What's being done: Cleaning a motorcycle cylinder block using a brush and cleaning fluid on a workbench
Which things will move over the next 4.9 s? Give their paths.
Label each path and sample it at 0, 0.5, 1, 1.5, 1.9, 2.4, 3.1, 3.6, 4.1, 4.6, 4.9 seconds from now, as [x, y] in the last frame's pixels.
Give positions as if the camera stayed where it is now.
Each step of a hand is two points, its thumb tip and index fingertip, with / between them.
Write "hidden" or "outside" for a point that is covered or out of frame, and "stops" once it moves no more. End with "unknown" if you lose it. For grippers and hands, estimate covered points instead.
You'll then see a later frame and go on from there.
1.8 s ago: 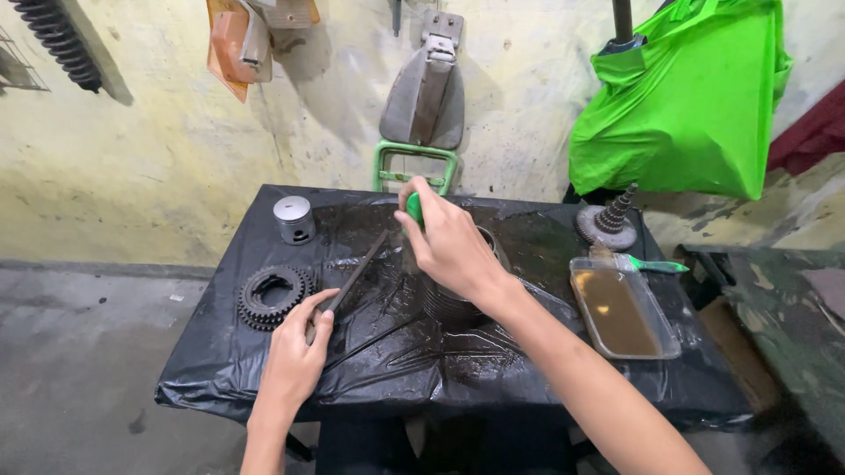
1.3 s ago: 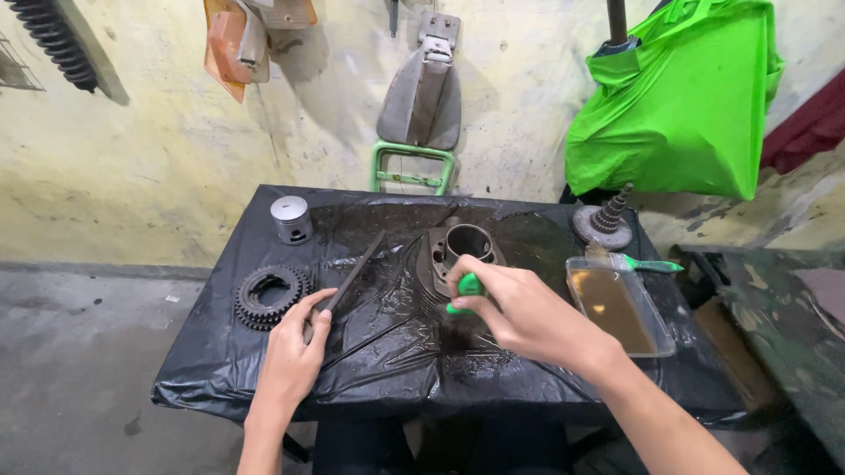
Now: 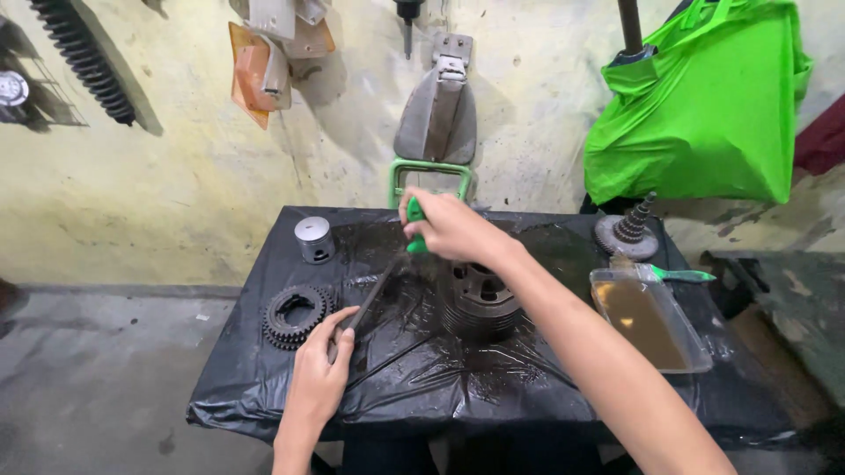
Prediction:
green-handled paintbrush: [416, 237] [519, 217] [583, 293] [553, 255] [587, 330] [569, 292] [546, 269] [576, 363] [581, 262] [571, 342] [568, 274]
right hand: [409, 231]/[405, 226] [527, 196]/[534, 193] [611, 280]/[619, 281] [578, 251]/[585, 251] [623, 337]/[631, 339] [591, 295]/[599, 295] [564, 266]/[577, 269] [607, 371]/[614, 379] [610, 257]/[620, 261] [596, 351]/[608, 355] [585, 286]/[586, 289]

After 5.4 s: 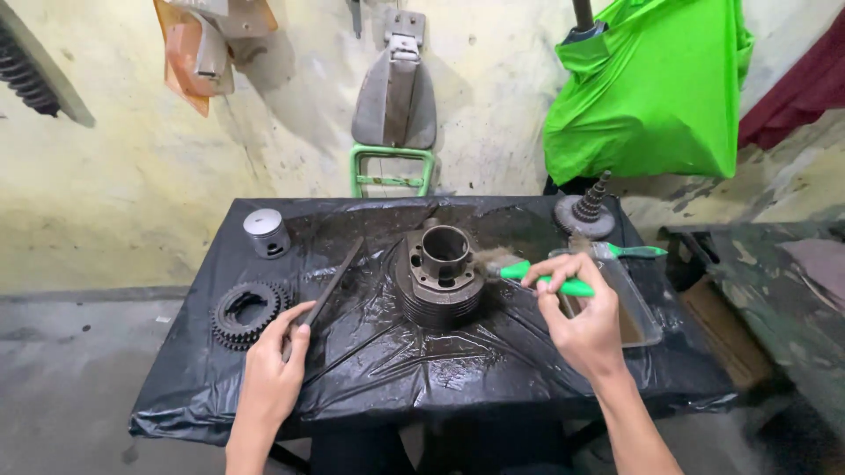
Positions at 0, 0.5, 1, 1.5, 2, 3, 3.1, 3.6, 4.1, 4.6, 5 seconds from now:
green-handled paintbrush: [528, 273] [449, 336] [518, 285] [415, 338] [459, 332] [474, 334] [459, 335] [401, 301] [478, 321] [511, 272] [508, 305]
right hand: [542, 282]/[553, 292] [455, 367]/[462, 377] [526, 307]/[530, 313] [410, 375]/[414, 384] [463, 355]/[476, 366] [473, 364]/[483, 376] [453, 367]/[464, 380] [397, 331]/[400, 338] [493, 335]/[507, 343] [518, 285]/[528, 290] [516, 327]/[526, 339]

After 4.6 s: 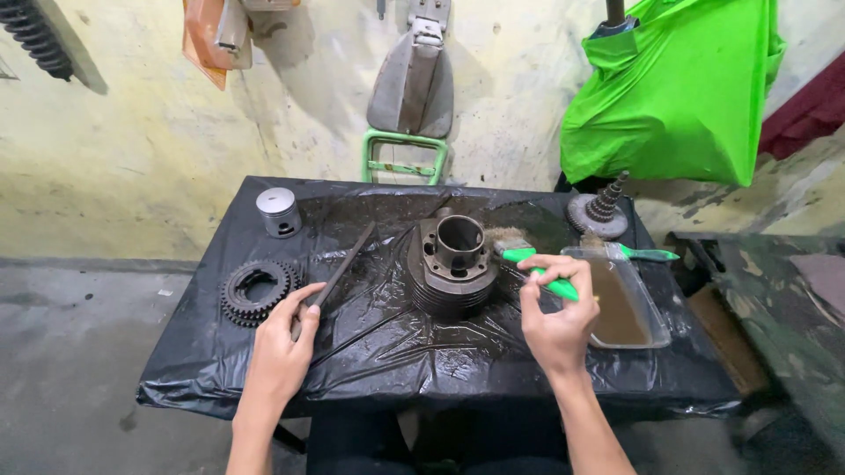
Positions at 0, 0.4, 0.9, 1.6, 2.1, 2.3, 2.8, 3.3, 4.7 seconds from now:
green-handled paintbrush: [528, 263] [525, 296] [507, 226] [544, 264] [499, 335] [464, 320] [529, 320] [459, 320] [477, 322]
right hand: [535, 276]/[545, 282] [531, 317]/[541, 330] [514, 238]/[524, 238] [564, 267]/[575, 273] [521, 338]/[532, 342] [480, 325]/[479, 322] [550, 316]/[555, 312] [472, 326]/[471, 320] [491, 323]/[490, 316]

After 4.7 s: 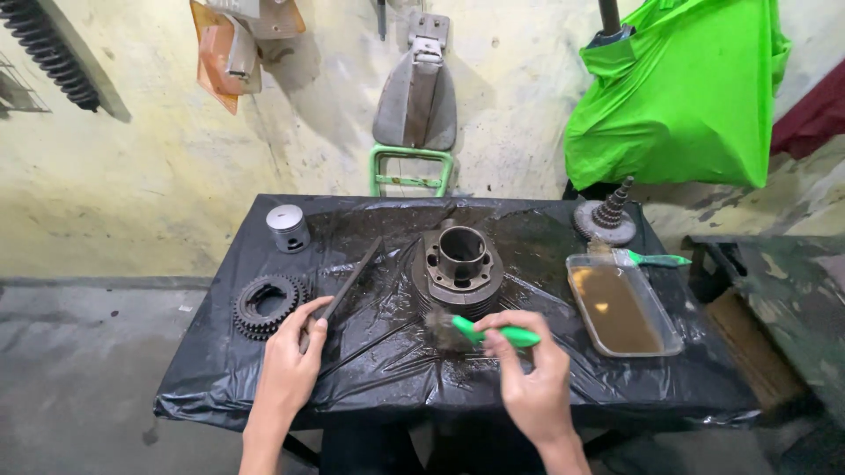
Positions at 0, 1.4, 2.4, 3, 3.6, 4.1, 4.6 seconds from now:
green-handled paintbrush: [478, 332] [385, 262] [373, 293] [512, 327] [511, 329] [515, 218] [563, 316]
right hand: [492, 333]/[490, 326] [362, 282]/[347, 265] [348, 315]/[340, 290] [530, 319]/[528, 312] [534, 331]/[534, 329] [533, 197]/[536, 201] [600, 311]/[606, 315]

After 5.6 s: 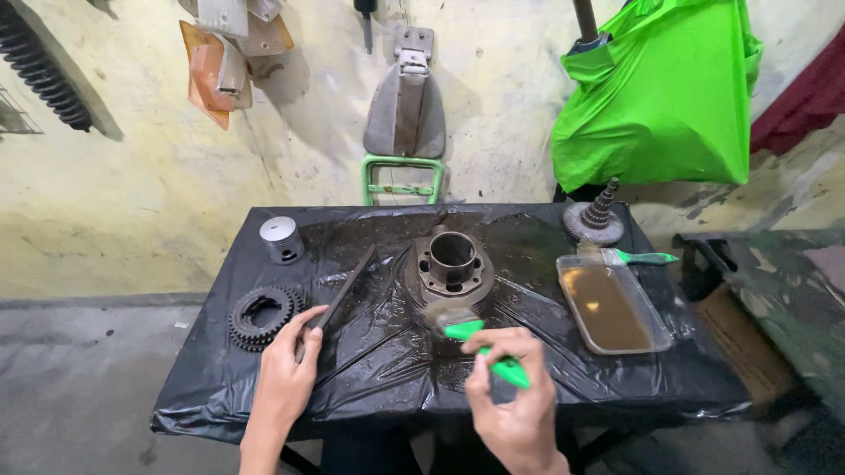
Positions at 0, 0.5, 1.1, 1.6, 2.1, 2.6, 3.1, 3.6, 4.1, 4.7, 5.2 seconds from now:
green-handled paintbrush: [473, 336] [524, 300] [433, 315] [467, 325] [385, 284] [382, 304] [370, 265] [510, 320] [463, 325] [522, 253] [545, 303]
right hand: [478, 360]/[489, 362] [531, 316]/[544, 321] [434, 341]/[433, 339] [465, 347]/[468, 348] [365, 315]/[357, 295] [364, 323]/[347, 317] [356, 292]/[345, 272] [532, 309]/[535, 308] [480, 326]/[479, 328] [546, 243]/[548, 244] [575, 295]/[579, 298]

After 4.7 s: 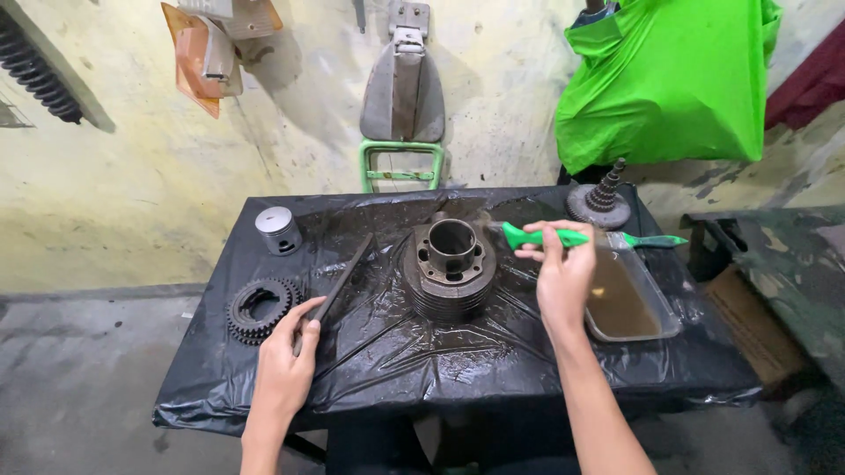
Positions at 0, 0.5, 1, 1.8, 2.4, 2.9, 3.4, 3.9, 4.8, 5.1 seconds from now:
green-handled paintbrush: [526, 237] [549, 289] [483, 312] [408, 287] [479, 302] [502, 273] [511, 226] [554, 267] [555, 305] [524, 239]
right hand: [550, 226]/[553, 227] [581, 280]/[585, 282] [496, 335]/[499, 336] [414, 314]/[396, 323] [493, 331]/[475, 339] [514, 284]/[512, 295] [527, 214]/[540, 218] [576, 256]/[591, 260] [585, 308]/[588, 305] [539, 237]/[543, 233]

